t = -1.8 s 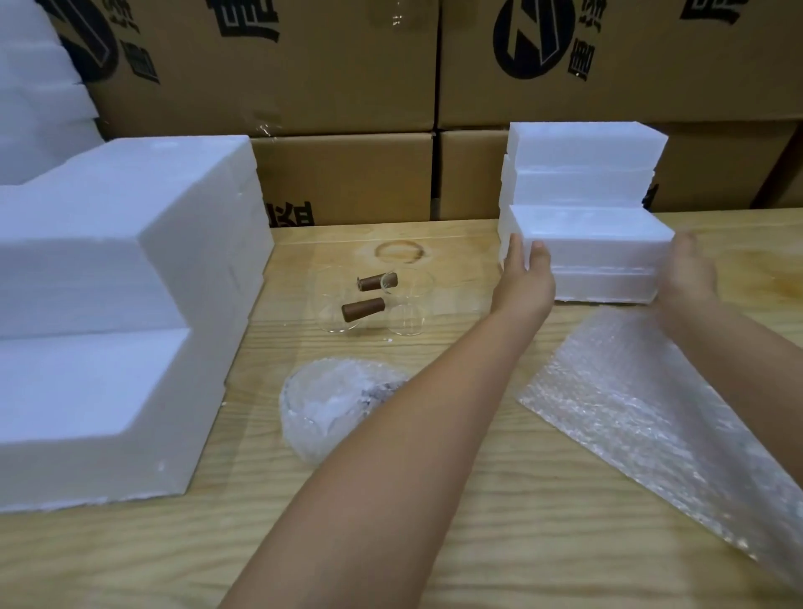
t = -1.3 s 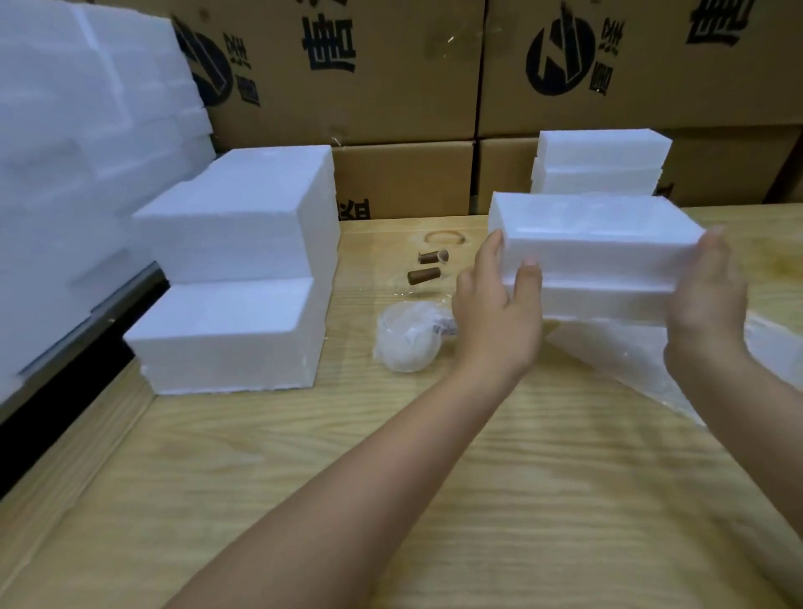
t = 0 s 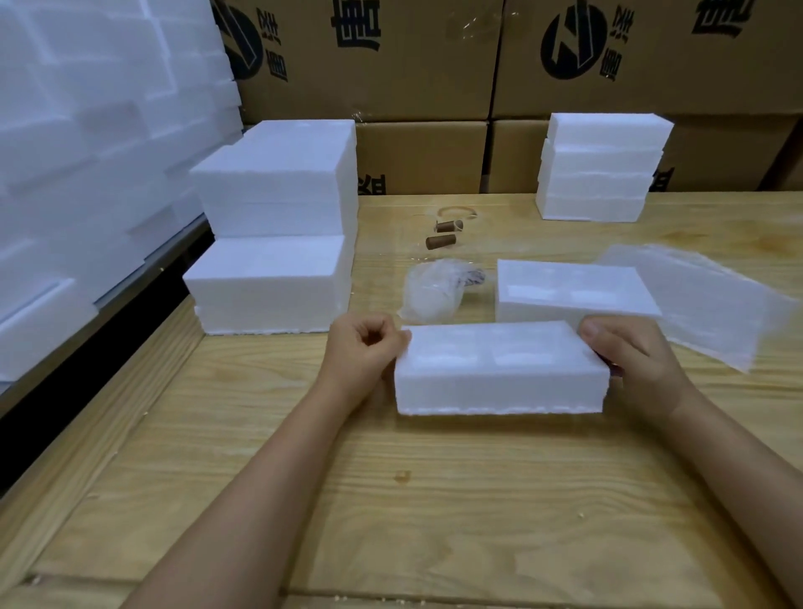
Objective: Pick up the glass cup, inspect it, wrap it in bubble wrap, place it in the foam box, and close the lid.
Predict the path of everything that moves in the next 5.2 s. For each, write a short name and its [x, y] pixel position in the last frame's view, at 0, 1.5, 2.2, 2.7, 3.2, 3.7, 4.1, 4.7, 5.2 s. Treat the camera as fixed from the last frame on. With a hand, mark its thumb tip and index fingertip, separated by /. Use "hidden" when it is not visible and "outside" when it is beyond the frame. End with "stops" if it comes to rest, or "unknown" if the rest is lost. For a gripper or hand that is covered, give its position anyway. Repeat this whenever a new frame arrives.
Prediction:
white foam box half: [573, 293] [573, 293] [573, 293] [573, 293] [573, 293] [573, 293] [573, 293] [571, 286] [540, 225]
bubble-wrapped glass cup: [437, 289] [454, 266] [466, 273] [473, 277] [473, 344] [458, 345] [461, 325] [456, 321] [456, 321]
left hand: [407, 333]/[382, 356] [443, 227]/[447, 259] [470, 283]/[467, 251] [468, 319]/[488, 229] [460, 383]/[470, 308] [440, 383]/[461, 310] [460, 355]/[464, 298] [455, 290]/[454, 253] [434, 268]/[428, 181]
right hand: [580, 327]/[605, 367] [491, 251]/[492, 273] [504, 272]/[502, 258] [513, 292]/[509, 271] [507, 348]/[496, 329] [487, 355]/[484, 336] [487, 333]/[480, 312] [576, 293]/[553, 281] [556, 253]/[541, 241]

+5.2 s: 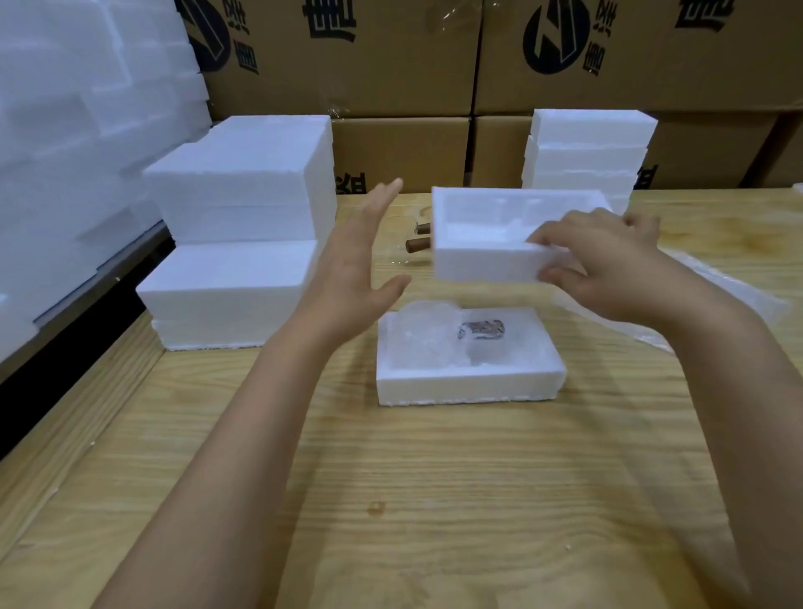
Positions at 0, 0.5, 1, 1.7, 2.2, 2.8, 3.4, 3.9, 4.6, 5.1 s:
white foam box half: [469, 359] [469, 359] [469, 359] [469, 359] [469, 359] [465, 387] [465, 384] [463, 361] [393, 311] [201, 269]
white foam box half: [521, 234] [471, 172] [472, 283] [473, 318] [476, 323] [467, 322] [469, 321] [465, 307] [414, 249] [206, 212]
left hand: [411, 276]/[402, 183] [405, 231]/[388, 200] [393, 238]/[370, 282] [404, 277]/[390, 310] [414, 290]/[381, 315] [411, 347]/[403, 279] [401, 387]/[399, 285] [393, 364]/[399, 276] [332, 281]/[316, 212] [148, 250]/[160, 218]
right hand: [540, 258]/[523, 246] [554, 197]/[596, 105] [548, 281]/[518, 233] [538, 309]/[509, 276] [538, 321]/[511, 288] [549, 294]/[521, 268] [535, 364]/[524, 288] [532, 375]/[519, 273] [481, 325]/[490, 212] [284, 278]/[294, 161]

